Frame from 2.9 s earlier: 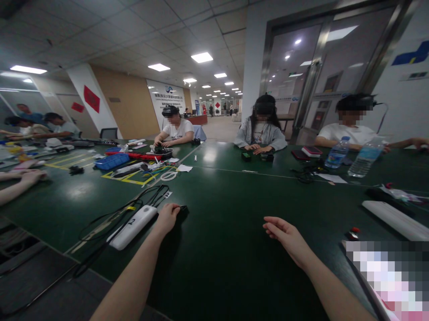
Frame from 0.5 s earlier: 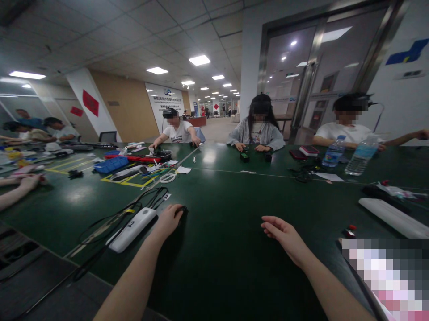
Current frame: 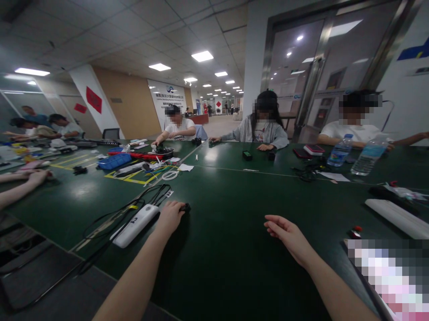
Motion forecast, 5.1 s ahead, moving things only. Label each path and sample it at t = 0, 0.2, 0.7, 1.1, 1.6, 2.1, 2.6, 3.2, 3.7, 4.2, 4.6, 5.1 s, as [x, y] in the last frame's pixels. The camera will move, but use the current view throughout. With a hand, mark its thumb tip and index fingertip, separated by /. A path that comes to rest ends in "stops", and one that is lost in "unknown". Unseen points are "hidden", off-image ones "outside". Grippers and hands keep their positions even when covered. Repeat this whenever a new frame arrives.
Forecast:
black push-button switch: [186, 208] [185, 208] [183, 208] [185, 210] [184, 211] [185, 213] [184, 214] [185, 213] stops
left hand: [183, 211]/[186, 206] [184, 212]/[187, 207] [181, 210]/[182, 205] [180, 213]/[184, 209] [179, 211]/[179, 209] [181, 215]/[179, 211] [181, 216]/[181, 211] [183, 216]/[183, 210] [183, 219]/[187, 213] stops

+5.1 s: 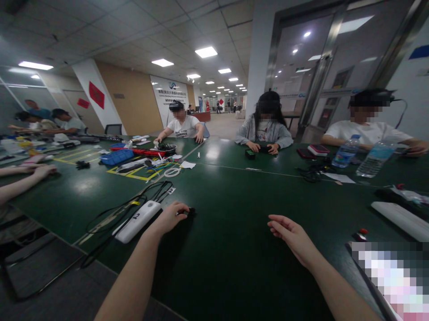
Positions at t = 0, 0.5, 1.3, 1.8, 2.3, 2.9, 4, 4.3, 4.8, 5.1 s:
black push-button switch: [190, 212] [183, 207] [184, 206] [180, 209] [184, 208] [181, 211] [183, 208] [183, 208] [184, 207] [187, 207]
left hand: [186, 216]/[190, 213] [181, 210]/[181, 207] [182, 202]/[182, 201] [175, 196]/[175, 194] [179, 203]/[180, 201] [176, 202]/[176, 200] [179, 207]/[179, 206] [182, 204]/[180, 206] [186, 207]/[184, 206] [185, 211]/[186, 208]

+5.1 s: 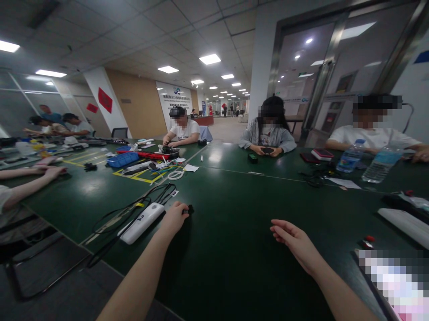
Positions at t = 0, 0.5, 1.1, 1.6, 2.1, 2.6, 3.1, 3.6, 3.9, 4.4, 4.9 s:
left hand: [188, 214]/[189, 211] [187, 216]/[188, 211] [184, 213]/[185, 211] [185, 212]/[188, 210] [185, 213]/[189, 207] [184, 215]/[187, 209] [184, 215]/[190, 209] [183, 215]/[187, 205] stops

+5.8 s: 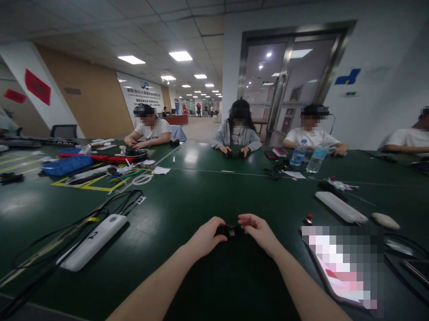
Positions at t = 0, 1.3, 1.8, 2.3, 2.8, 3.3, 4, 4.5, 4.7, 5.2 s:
black push-button switch: [227, 231] [221, 229] [220, 229] [223, 229] [223, 230] [225, 226] [207, 221] [163, 214] stops
small metal ring: hidden [250, 212] [251, 212] [235, 222] [230, 225] hidden hidden hidden hidden hidden
left hand: [225, 238]/[227, 228] [220, 236]/[223, 221] [219, 236]/[223, 226] [220, 237]/[227, 227] [225, 238]/[228, 227] [226, 230]/[230, 227] [207, 224]/[210, 222] [159, 214]/[158, 214] [160, 213]/[158, 213] [157, 216]/[158, 214]
right hand: [244, 227]/[238, 218] [254, 212]/[252, 209] [255, 211]/[253, 207] [236, 224]/[235, 220] [234, 228]/[230, 222] [232, 230]/[227, 224] [243, 222]/[239, 215] stops

